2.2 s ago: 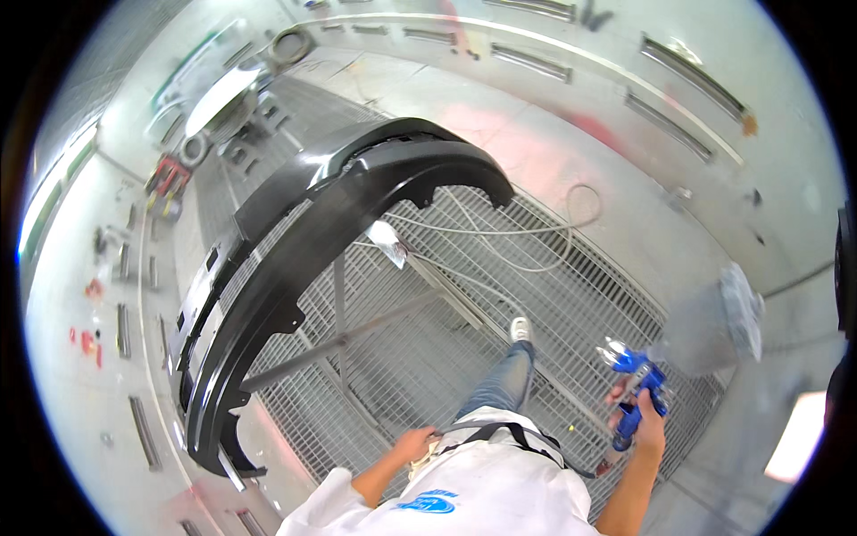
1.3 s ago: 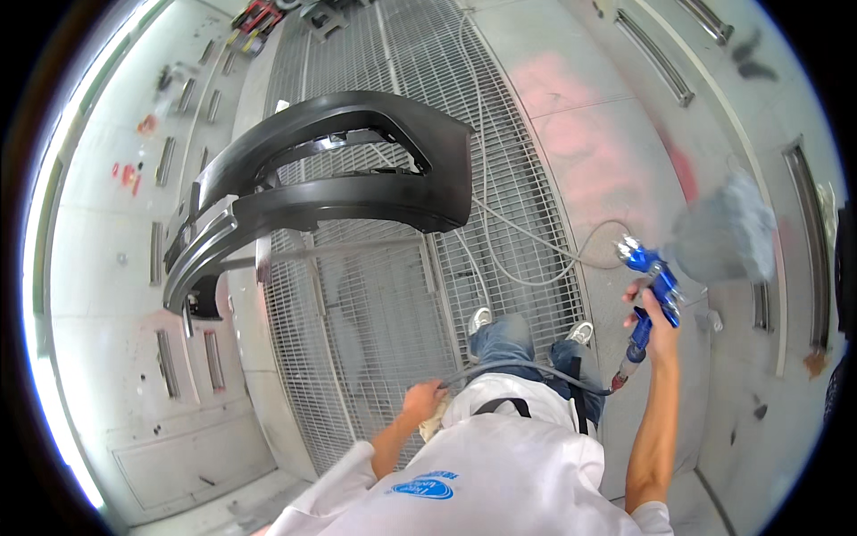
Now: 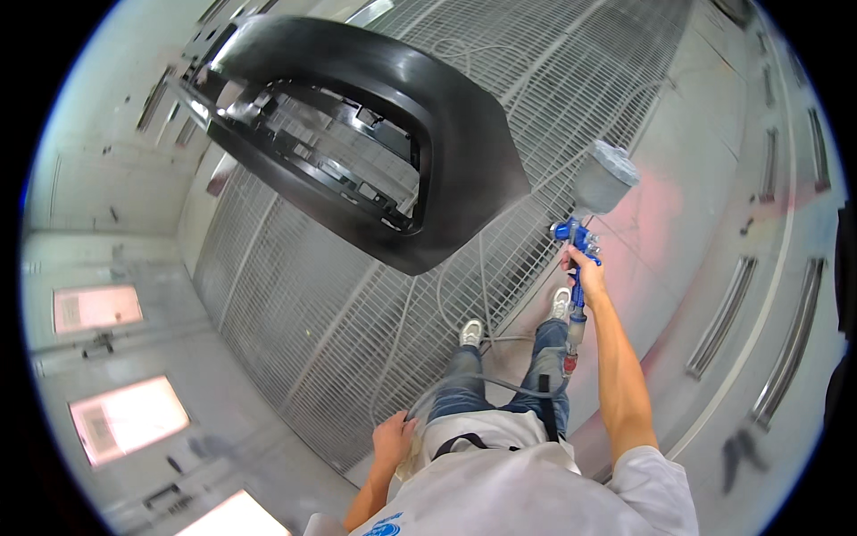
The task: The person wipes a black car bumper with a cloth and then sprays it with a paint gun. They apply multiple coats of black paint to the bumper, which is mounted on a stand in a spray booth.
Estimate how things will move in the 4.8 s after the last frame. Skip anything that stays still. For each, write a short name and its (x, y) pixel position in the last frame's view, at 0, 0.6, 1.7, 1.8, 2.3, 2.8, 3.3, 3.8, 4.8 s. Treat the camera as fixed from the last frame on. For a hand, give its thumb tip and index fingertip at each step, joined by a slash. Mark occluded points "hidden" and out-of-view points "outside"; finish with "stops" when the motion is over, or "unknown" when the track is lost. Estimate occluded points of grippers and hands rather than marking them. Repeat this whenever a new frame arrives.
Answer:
blue spray gun with gray cup: (578, 232) (539, 240) (534, 40) (512, 114) (224, 19) (537, 247) (592, 72) (601, 120) outside
gray air hose: (469, 377) (536, 376) (536, 290) (540, 305) (467, 229) (594, 265) (643, 225) (537, 165) (574, 60)
pale yellow wiping cloth: (410, 457) (525, 481) (514, 405) (515, 393) (527, 372) (634, 358) (687, 269) (716, 194) (643, 32)
left hand: (418, 421)/(408, 418) (515, 428)/(506, 429) (504, 370)/(497, 375) (515, 367)/(506, 369) (504, 331)/(495, 330) (620, 325)/(609, 330) (713, 306)/(709, 315) (682, 181)/(685, 194) (617, 44)/(623, 53)
right hand: (569, 247)/(566, 255) (551, 259)/(556, 265) (545, 80)/(550, 88) (539, 148)/(535, 148) (255, 46)/(244, 35) (573, 217)/(523, 222) (620, 88)/(592, 77) (599, 104)/(590, 120) outside

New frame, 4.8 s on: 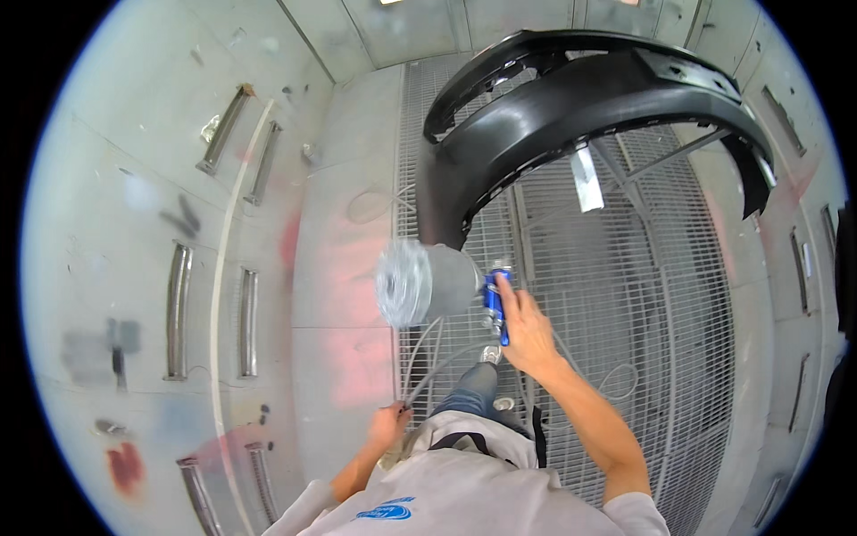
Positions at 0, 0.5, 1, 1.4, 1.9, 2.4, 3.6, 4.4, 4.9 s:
blue spray gun with gray cup: (490, 292) (637, 174) (790, 143) (626, 101) (609, 25) (753, 69) (772, 126) (816, 205) (803, 133)
gray air hose: (442, 362) (515, 323) (598, 279) (579, 299) (571, 273) (667, 254) (674, 296) (724, 290) (718, 244)
pale yellow wiping cloth: (392, 452) (430, 419) (511, 363) (500, 380) (500, 391) (600, 368) (634, 414) (705, 365) (709, 329)
left hand: (411, 413)/(403, 411) (446, 377)/(437, 376) (528, 332)/(518, 334) (514, 337)/(505, 336) (508, 349)/(496, 355) (608, 316)/(594, 323) (641, 364)/(626, 368) (708, 325)/(696, 327) (709, 296)/(699, 300)
right hand: (500, 323)/(502, 276) (627, 204)/(626, 207) (780, 155)/(779, 159) (638, 128)/(640, 138) (605, 41)/(606, 46) (750, 76)/(750, 80) (777, 143)/(774, 150) (812, 207)/(811, 210) (811, 146)/(805, 151)

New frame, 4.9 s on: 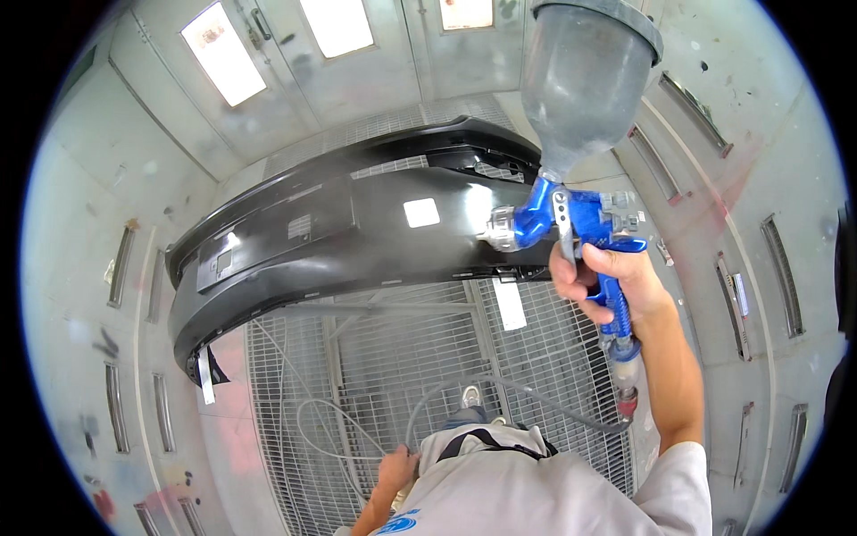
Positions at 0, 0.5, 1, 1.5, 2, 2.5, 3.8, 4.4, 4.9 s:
blue spray gun with gray cup: (562, 212) (668, 216) (626, 167) (681, 228) (671, 297) (627, 326) (629, 198) (639, 211) (595, 155)
gray air hose: (475, 378) (509, 386) (531, 366) (559, 379) (559, 442) (542, 457) (664, 341) (662, 343) (662, 332)
pale yellow wiping cloth: (403, 493) (432, 488) (512, 482) (552, 505) (568, 535) (599, 524) (730, 365) (733, 346) (723, 337)
left hand: (418, 456)/(406, 457) (453, 443)/(442, 440) (506, 450)/(491, 455) (545, 467)/(531, 475) (561, 510)/(547, 518) (583, 509)/(575, 515) (711, 362)/(709, 371) (714, 353)/(714, 360) (706, 340)/(707, 348)
right hand: (592, 249)/(573, 265) (672, 234)/(659, 233) (623, 175)/(624, 184) (695, 238)/(675, 248) (672, 308)/(662, 310) (625, 333)/(622, 338) (632, 207)/(637, 214) (648, 220)/(650, 224) (592, 162)/(596, 167)

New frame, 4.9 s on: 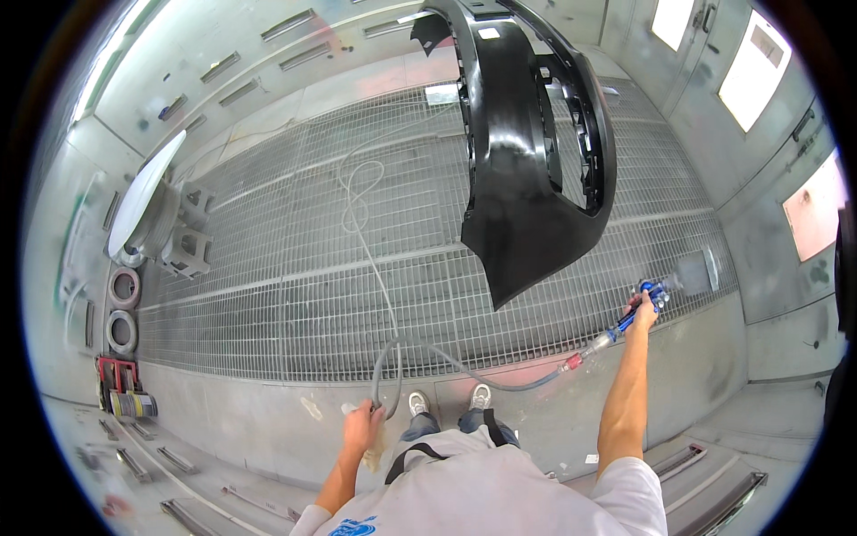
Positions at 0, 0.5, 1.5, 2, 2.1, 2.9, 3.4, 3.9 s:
blue spray gun with gray cup: (653, 292) (576, 289) (205, 258) (156, 295) (155, 304) (157, 322) (189, 318) (176, 323)
gray air hose: (418, 343) (383, 362) (252, 409) (222, 417) (215, 417) (168, 391) (185, 372) (167, 370)
pale yellow wiping cloth: (374, 442) (354, 450) (229, 428) outside outside hidden hidden hidden
left hand: (382, 410)/(373, 411) (358, 423)/(351, 424) (227, 437)/(229, 434) outside outside (268, 454)/(269, 452) (249, 420)/(254, 416) (225, 424)/(233, 418)
right hand: (644, 289)/(638, 294) (568, 307)/(561, 296) (213, 272)/(213, 272) (162, 303)/(162, 305) (159, 313)/(160, 313) (158, 333)/(159, 327) (186, 327)/(187, 320) (173, 333)/(175, 326)

